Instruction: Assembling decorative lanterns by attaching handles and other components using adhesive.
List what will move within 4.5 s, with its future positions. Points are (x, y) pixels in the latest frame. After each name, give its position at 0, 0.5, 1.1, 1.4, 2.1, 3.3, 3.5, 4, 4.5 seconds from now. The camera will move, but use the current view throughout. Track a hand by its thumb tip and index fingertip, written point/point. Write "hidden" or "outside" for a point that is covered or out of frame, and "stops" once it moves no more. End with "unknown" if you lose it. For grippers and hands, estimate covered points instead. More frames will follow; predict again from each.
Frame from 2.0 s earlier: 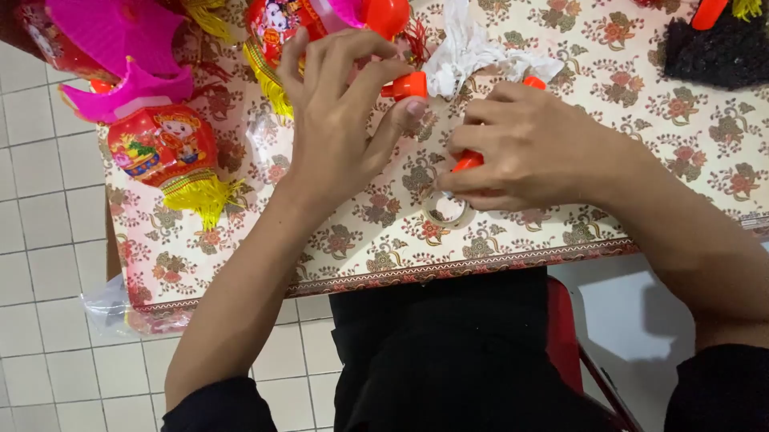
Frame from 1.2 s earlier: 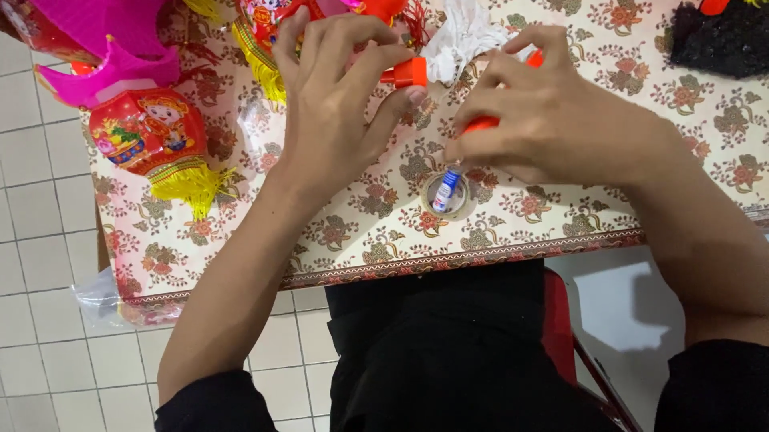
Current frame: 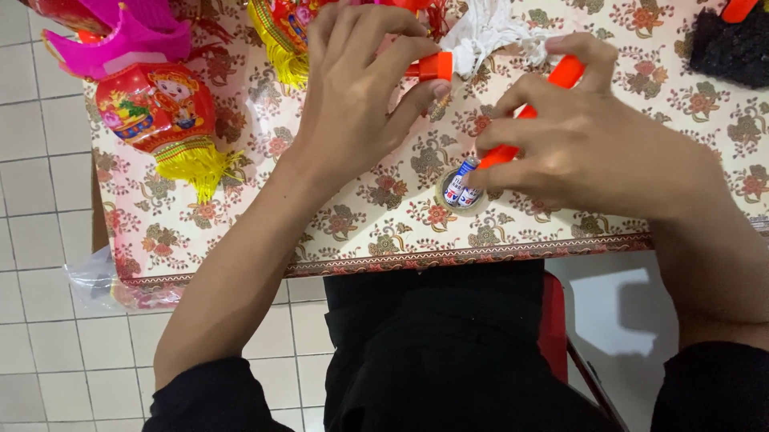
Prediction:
orange handle tube: (532, 112) (535, 87) (571, 95) (599, 72) (544, 81) (581, 69) (575, 59) (573, 80) (565, 107)
orange handle cap: (434, 66) (470, 89) (478, 100) (470, 83) (467, 85) (473, 69) (471, 60) (475, 75) (497, 98)
left hand: (450, 75)/(432, 50) (471, 104)/(454, 79) (474, 114)/(464, 87) (463, 102)/(454, 73) (461, 100)/(455, 75) (458, 84)/(460, 55) (454, 80)/(450, 47) (455, 87)/(450, 55) (464, 107)/(456, 77)
right hand: (500, 151)/(483, 189) (470, 115)/(498, 71) (460, 114)/(476, 92) (488, 74)/(475, 76) (474, 99)/(479, 69) (528, 75)/(512, 26) (503, 84)/(507, 58) (513, 80)/(498, 79) (483, 104)/(464, 81)

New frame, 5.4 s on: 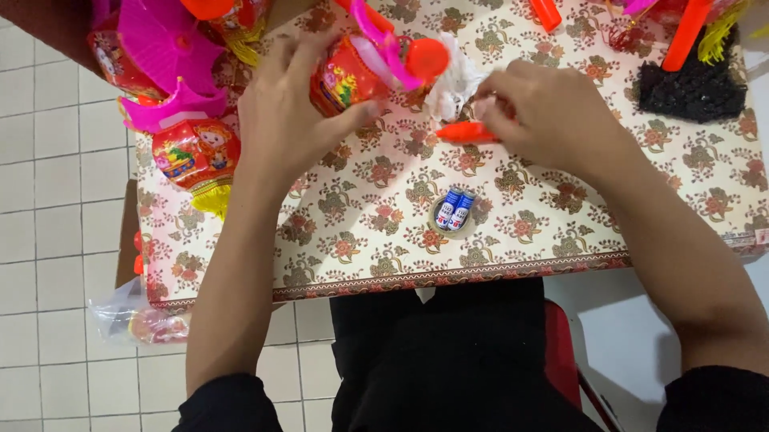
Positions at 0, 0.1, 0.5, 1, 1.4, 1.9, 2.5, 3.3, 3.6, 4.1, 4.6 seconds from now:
orange handle tube: (483, 132) (561, 103) stops
orange handle cap: (448, 133) (479, 126) (479, 126) hidden hidden hidden hidden hidden hidden hidden hidden
red lantern with pink roof: (351, 74) (362, 92) (398, 109) (412, 109) (421, 112) (420, 114) (421, 109) (417, 100) (423, 107) (425, 89) (421, 93)
crumpled white tissue: (457, 84) (465, 95) (511, 51) (441, 94) (442, 89) (446, 86) (433, 95) (452, 93) (448, 84) (442, 94) (434, 92)
left hand: (381, 104)/(333, 30) (378, 95)/(345, 52) (386, 84)/(379, 77) (433, 135)/(404, 73) (433, 137)/(406, 75) (441, 133)/(399, 82) (440, 130)/(398, 87) (413, 107)/(396, 84) (417, 122)/(410, 79) (418, 113)/(411, 83) (430, 126)/(410, 78)
right hand: (483, 105)/(485, 105) (492, 82)/(490, 62) (522, 50)/(538, 53) (458, 101)/(457, 89) (460, 103)/(449, 84) (466, 100)/(455, 95) (464, 108)/(463, 115) (464, 101)/(463, 106) (469, 100)/(471, 100) (467, 100)/(468, 113) (473, 113)/(451, 109)

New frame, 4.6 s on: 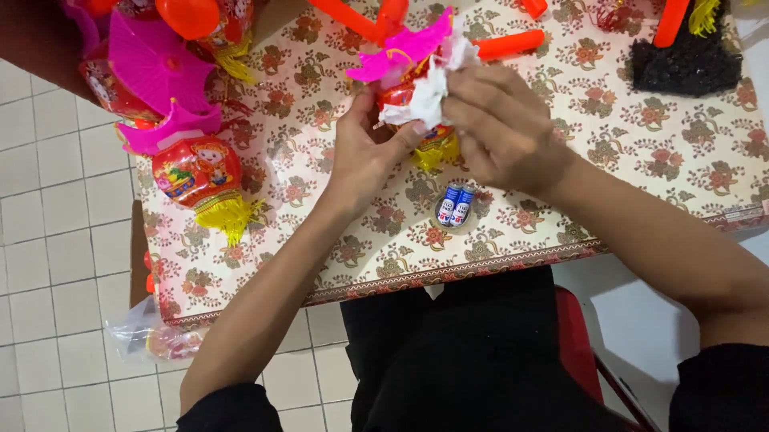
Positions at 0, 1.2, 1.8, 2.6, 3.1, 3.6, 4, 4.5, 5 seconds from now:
red lantern with pink roof: (415, 94) (426, 91) (390, 76) (451, 103) (443, 103) (397, 89) (412, 103) (421, 100) (424, 100)
crumpled white tissue: (427, 94) (461, 19) (442, 47) hidden hidden (503, 59) (466, 94) (501, 60) (490, 68)
left hand: (426, 126)/(402, 79) (423, 127)/(399, 77) (392, 106)/(359, 63) (434, 131)/(423, 94) (441, 153)/(429, 95) (417, 116)/(386, 96) (427, 131)/(410, 89) (430, 133)/(404, 86) (440, 136)/(406, 76)
right hand: (468, 109)/(445, 107) (470, 90)/(447, 84) (467, 100)/(450, 57) (489, 57)/(451, 43) (473, 99)/(445, 58) (495, 50)/(495, 48) (464, 105)/(460, 77) (509, 66)/(493, 60) (517, 67)/(507, 66)

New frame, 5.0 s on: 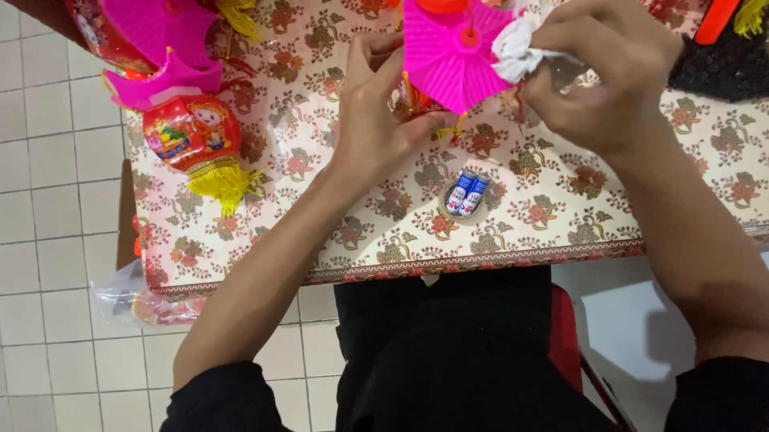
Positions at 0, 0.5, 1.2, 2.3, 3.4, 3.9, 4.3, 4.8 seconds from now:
red lantern with pink roof: (442, 78) (446, 82) (450, 83) (429, 60) (447, 84) (453, 88) (448, 73) (454, 74)
crumpled white tissue: (519, 48) (495, 90) (487, 104) (501, 58) (510, 64) (514, 38) (539, 19) (585, 6)
left hand: (455, 119)/(426, 48) (463, 116)/(433, 48) (475, 115)/(463, 65) (414, 87)/(436, 31) (425, 114)/(468, 78) (449, 130)/(464, 78) (430, 105)/(450, 76) (463, 127)/(433, 40)
right hand: (549, 49)/(539, 47) (519, 95)/(507, 99) (510, 72)/(498, 76) (520, 39)/(506, 38) (496, 70)/(506, 62) (519, 31)/(527, 32) (541, 6)/(553, 11) outside/(572, 4)

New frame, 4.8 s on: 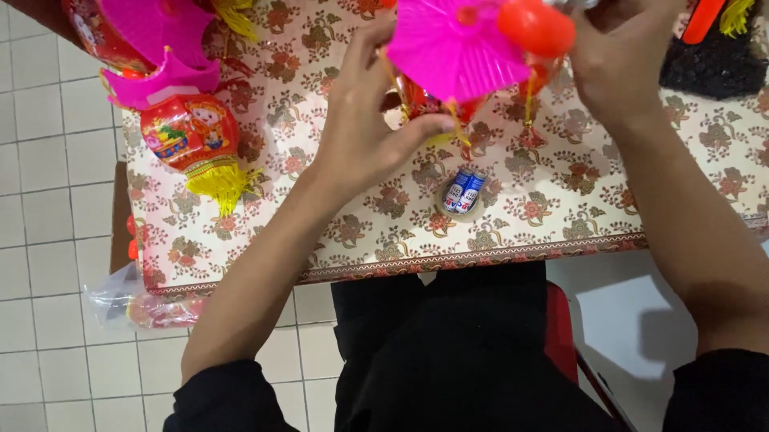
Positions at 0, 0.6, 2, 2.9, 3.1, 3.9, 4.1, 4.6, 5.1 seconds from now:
orange handle tube: hidden (519, 109) (548, 42) outside outside outside outside outside outside
red lantern with pink roof: (451, 72) (442, 75) (424, 51) outside outside outside outside stops
crumpled white tissue: (577, 6) (515, 36) (443, 25) stops
left hand: (461, 123)/(431, 39) (447, 110)/(427, 60) (415, 66)/(384, 4) outside outside outside outside (356, 11)/(346, 5) (90, 97)/(62, 66)
right hand: outside/(564, 4) (514, 36)/(502, 39) (549, 31)/outside outside outside outside outside (406, 32)/(408, 17) (234, 139)/(204, 87)

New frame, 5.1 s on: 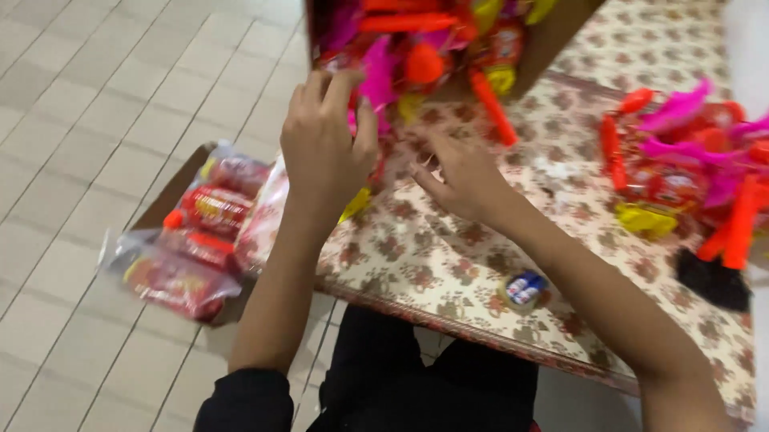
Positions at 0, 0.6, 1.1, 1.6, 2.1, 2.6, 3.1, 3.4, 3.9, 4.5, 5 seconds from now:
red lantern with pink roof: (364, 162) (426, 157) (508, 182) (544, 185) (551, 209) (625, 171) (616, 143) (661, 162) (629, 171) (639, 164) (639, 164)
red lantern with pink roof: (345, 68) (345, 68) (417, 127) (414, 120) (417, 106) (410, 112) (417, 117) stops
orange lantern handle: hidden hidden (354, 104) (381, 144) (408, 182) (412, 164) (470, 127) (492, 99) (485, 211) (504, 215) (498, 209)
left hand: (363, 106)/(364, 83) (354, 163)/(360, 182) (395, 165)/(423, 115) (394, 164)/(415, 97) (400, 148)/(418, 82) (421, 163)/(445, 141) (508, 154)/(493, 142) (542, 121)/(523, 124) (510, 202)/(518, 191) (508, 200)/(522, 199) (530, 214)/(540, 191)
right hand: (410, 172)/(410, 132) (412, 184)/(424, 132) (514, 199)/(491, 148) (544, 201)/(539, 149) (558, 239)/(542, 171) (662, 171)/(643, 109) (665, 132)/(627, 125) (708, 140)/(653, 152) (648, 157)/(632, 143) (597, 178)/(604, 161) (556, 205)/(544, 199)

